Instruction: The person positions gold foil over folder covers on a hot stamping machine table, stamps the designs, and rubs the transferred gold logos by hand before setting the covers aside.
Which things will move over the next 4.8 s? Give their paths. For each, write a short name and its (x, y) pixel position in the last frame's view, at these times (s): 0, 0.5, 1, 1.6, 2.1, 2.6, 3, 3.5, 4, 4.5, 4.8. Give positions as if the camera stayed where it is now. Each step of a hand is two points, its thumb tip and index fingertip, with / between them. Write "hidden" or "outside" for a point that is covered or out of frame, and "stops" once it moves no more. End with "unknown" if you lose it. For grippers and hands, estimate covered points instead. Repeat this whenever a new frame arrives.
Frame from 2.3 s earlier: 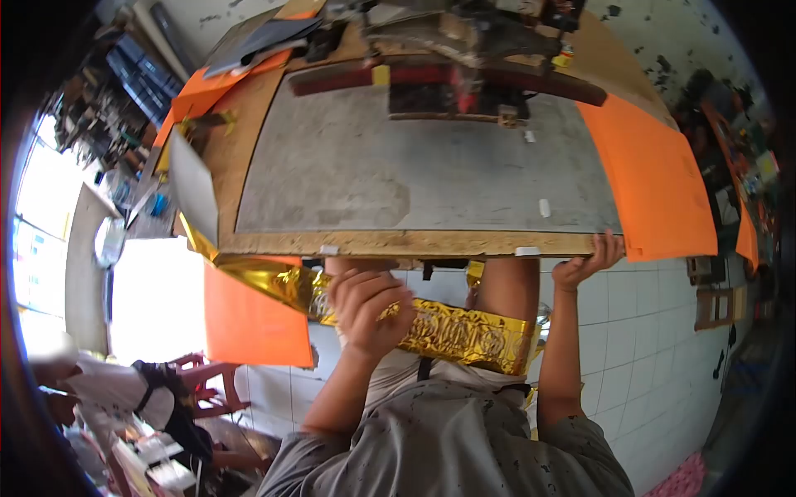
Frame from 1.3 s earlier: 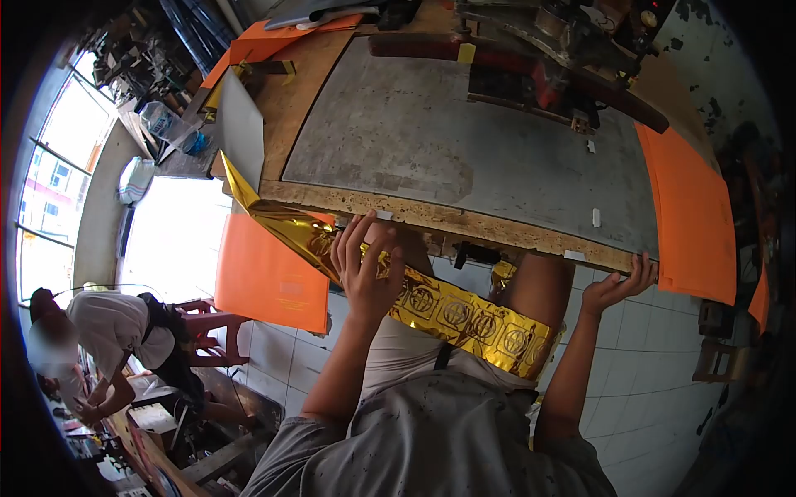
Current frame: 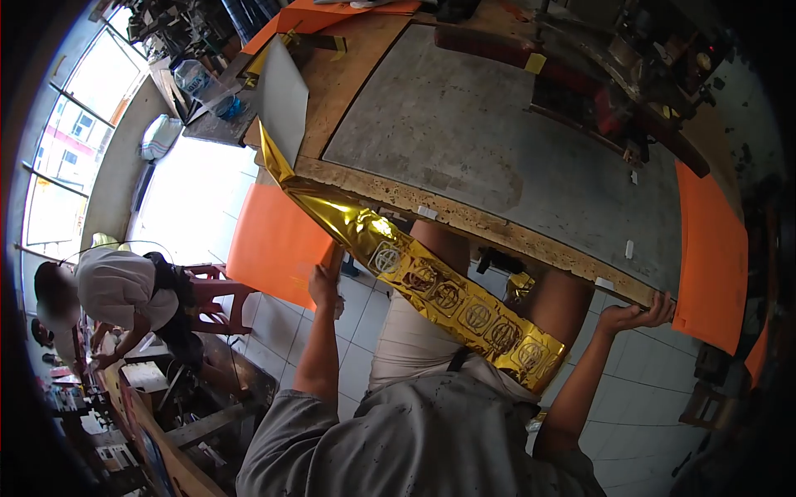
left hand: (324, 266)/(323, 270) (315, 262)/(314, 264) (339, 272)/(333, 259) (311, 266)/(304, 259) (301, 262)/(301, 251) (331, 267)/(329, 267) (309, 270)/(305, 265) (317, 270)/(309, 265) (305, 260)/(309, 260) (315, 262)/(323, 266) (337, 281)/(326, 270)

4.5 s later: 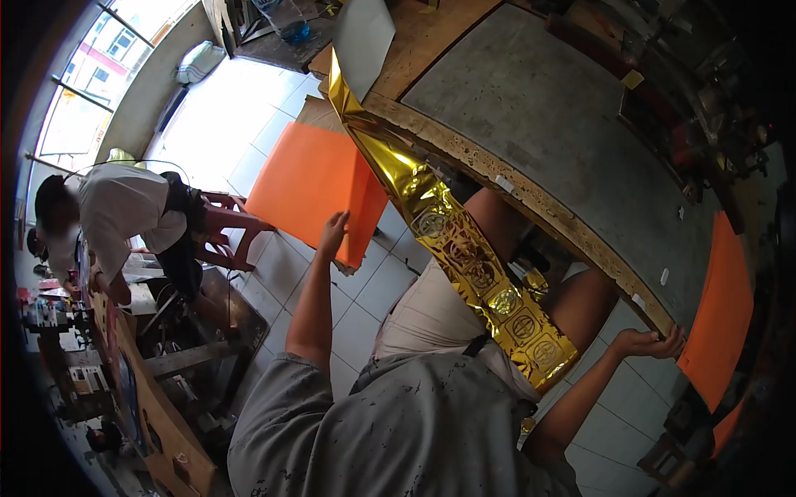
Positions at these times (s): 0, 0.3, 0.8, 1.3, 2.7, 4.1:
orange folder cover with gold text: (308, 186) (319, 191) (319, 191) (319, 189) (320, 189) (315, 270)
left hand: (346, 211)/(353, 217) (363, 236)/(354, 222) (366, 234)/(352, 217) (367, 208)/(356, 191) (383, 239)/(359, 215) (385, 338)/(353, 293)
right hand: (660, 339)/(678, 323) (659, 338)/(678, 323) (659, 337)/(677, 322) (659, 337)/(677, 322) (659, 337)/(678, 322) (353, 300)/(342, 267)

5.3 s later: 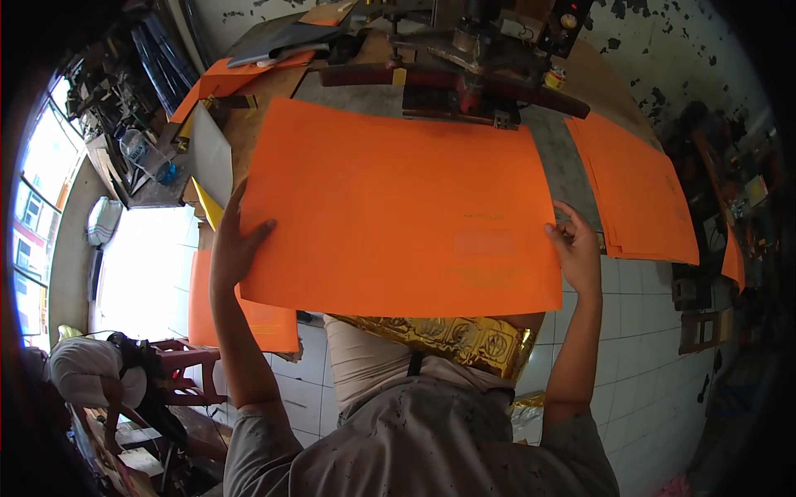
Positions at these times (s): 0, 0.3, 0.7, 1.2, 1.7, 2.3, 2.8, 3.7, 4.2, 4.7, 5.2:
orange folder cover with gold text: (400, 211) (402, 207) (400, 205) (410, 197) (408, 195) (410, 203) (408, 176) (410, 153) (403, 147) (401, 154) (402, 157)
left hand: (271, 224)/(251, 181) (277, 213)/(263, 203) (437, 209)/(435, 165) (305, 214)/(299, 216) (361, 286)/(370, 272) (340, 277)/(346, 275) (336, 223)/(334, 233) (291, 208)/(253, 194) (288, 196)/(273, 177) (288, 210)/(280, 198) (313, 223)/(308, 205)
right hand: (547, 225)/(552, 206) (542, 233)/(548, 217) (540, 233)/(543, 219) (542, 233)/(546, 219) (535, 271)/(534, 263) (549, 273)/(550, 256) (539, 238)/(545, 230) (535, 215)/(538, 204) (521, 209)/(523, 199) (524, 221)/(526, 211) (532, 231)/(532, 214)

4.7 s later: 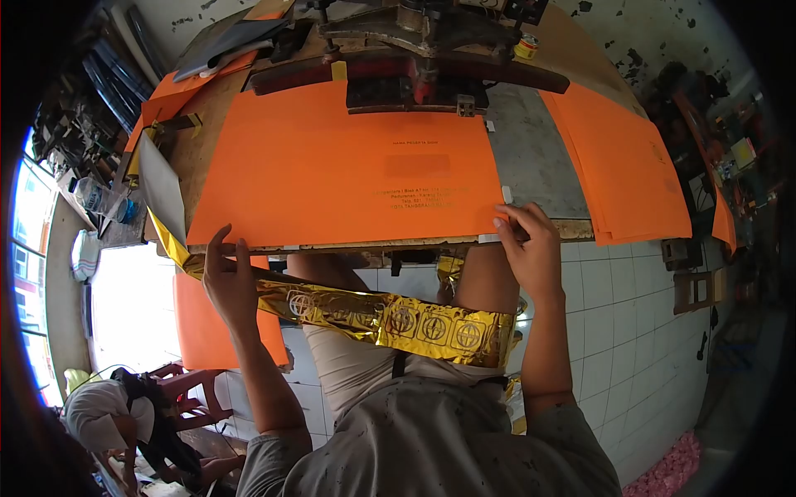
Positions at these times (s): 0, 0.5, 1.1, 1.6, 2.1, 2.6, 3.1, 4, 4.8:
left hand: (240, 243)/(230, 230) (266, 255)/(256, 238) (305, 252)/(293, 222) (303, 255)/(295, 228) (301, 255)/(296, 230) (305, 256)/(295, 229) (311, 253)/(294, 233) stops
right hand: (499, 222)/(501, 210) (509, 233)/(508, 214) (492, 245)/(497, 215) stops

